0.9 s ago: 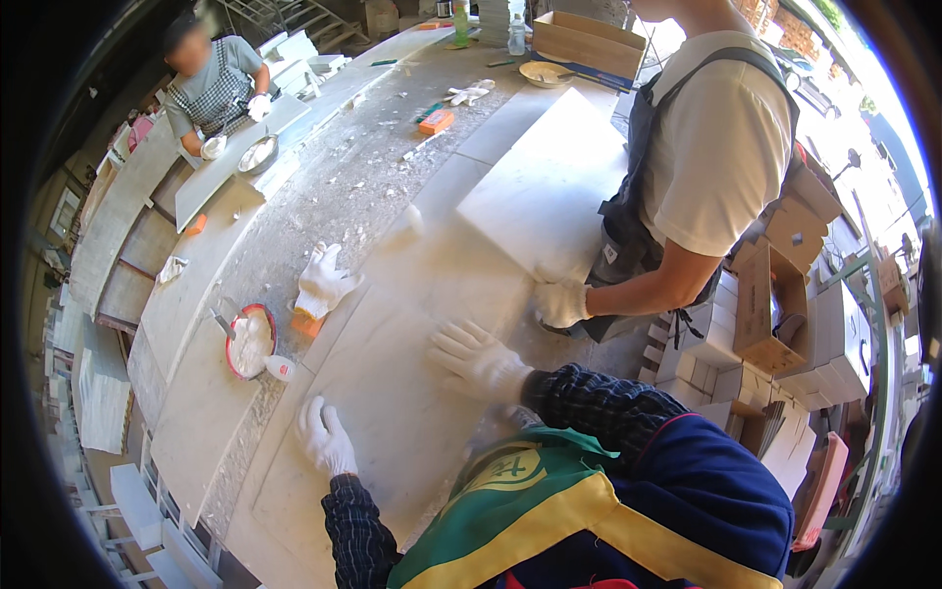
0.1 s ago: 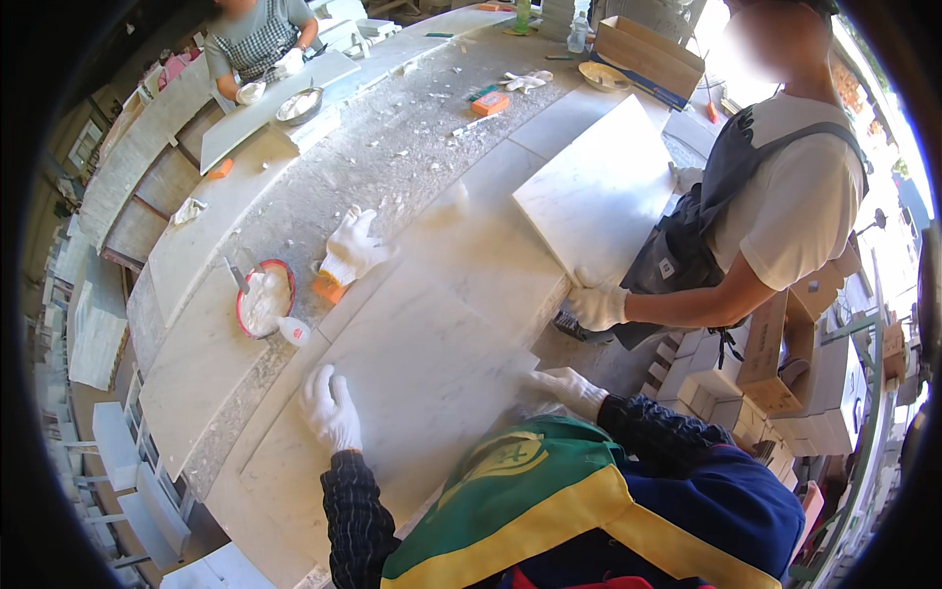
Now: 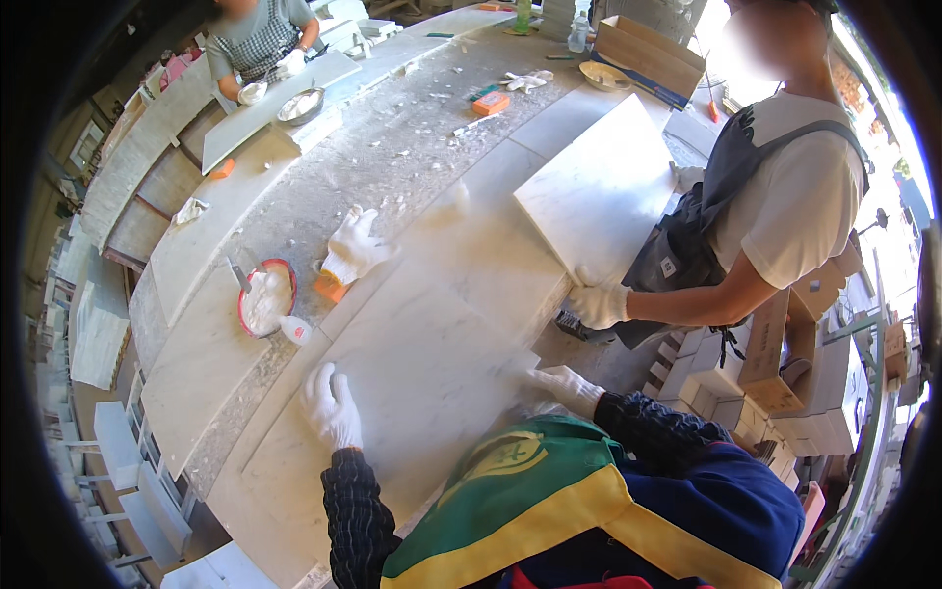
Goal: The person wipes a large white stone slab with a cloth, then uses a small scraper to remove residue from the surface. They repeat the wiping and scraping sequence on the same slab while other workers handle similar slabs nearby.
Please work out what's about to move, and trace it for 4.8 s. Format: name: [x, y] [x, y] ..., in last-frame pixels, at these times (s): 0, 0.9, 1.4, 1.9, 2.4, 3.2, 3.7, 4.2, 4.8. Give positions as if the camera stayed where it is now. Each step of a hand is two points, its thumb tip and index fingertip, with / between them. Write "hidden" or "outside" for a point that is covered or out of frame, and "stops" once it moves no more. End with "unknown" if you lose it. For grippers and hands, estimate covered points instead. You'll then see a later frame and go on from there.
large white marble slab: [395, 405] [416, 403] [411, 399] [409, 398] [411, 399] [413, 396] [413, 397] [410, 403] [397, 413]
left hand: [337, 378]/[329, 369] [324, 369]/[317, 366] [323, 371]/[317, 367] [323, 371]/[318, 367] [322, 372]/[317, 368] [321, 372]/[317, 368] [321, 371]/[316, 366] [280, 458]/[262, 450] [325, 584]/[318, 582]
right hand: [524, 380]/[521, 390] [526, 399]/[536, 417] [548, 380]/[541, 393] [516, 364]/[523, 383] [518, 366]/[522, 382] [517, 365]/[522, 385] [518, 363]/[519, 381] [517, 367]/[522, 380] [540, 359]/[537, 368]

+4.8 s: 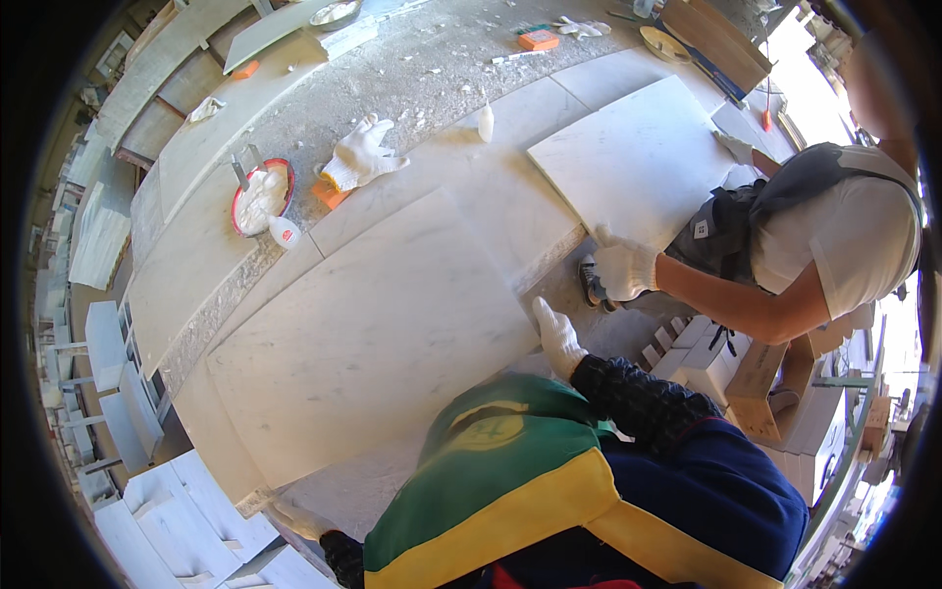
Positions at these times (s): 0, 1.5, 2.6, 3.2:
large white marble slab: [375, 336] [344, 349] [382, 327] [372, 340]
left hand: [273, 503]/[267, 499] [280, 467]/[272, 453] [263, 462]/[242, 460] [272, 431]/[253, 420]
right hand: [534, 309]/[529, 319] [465, 348]/[450, 346] [482, 376]/[482, 340] [463, 372]/[457, 361]

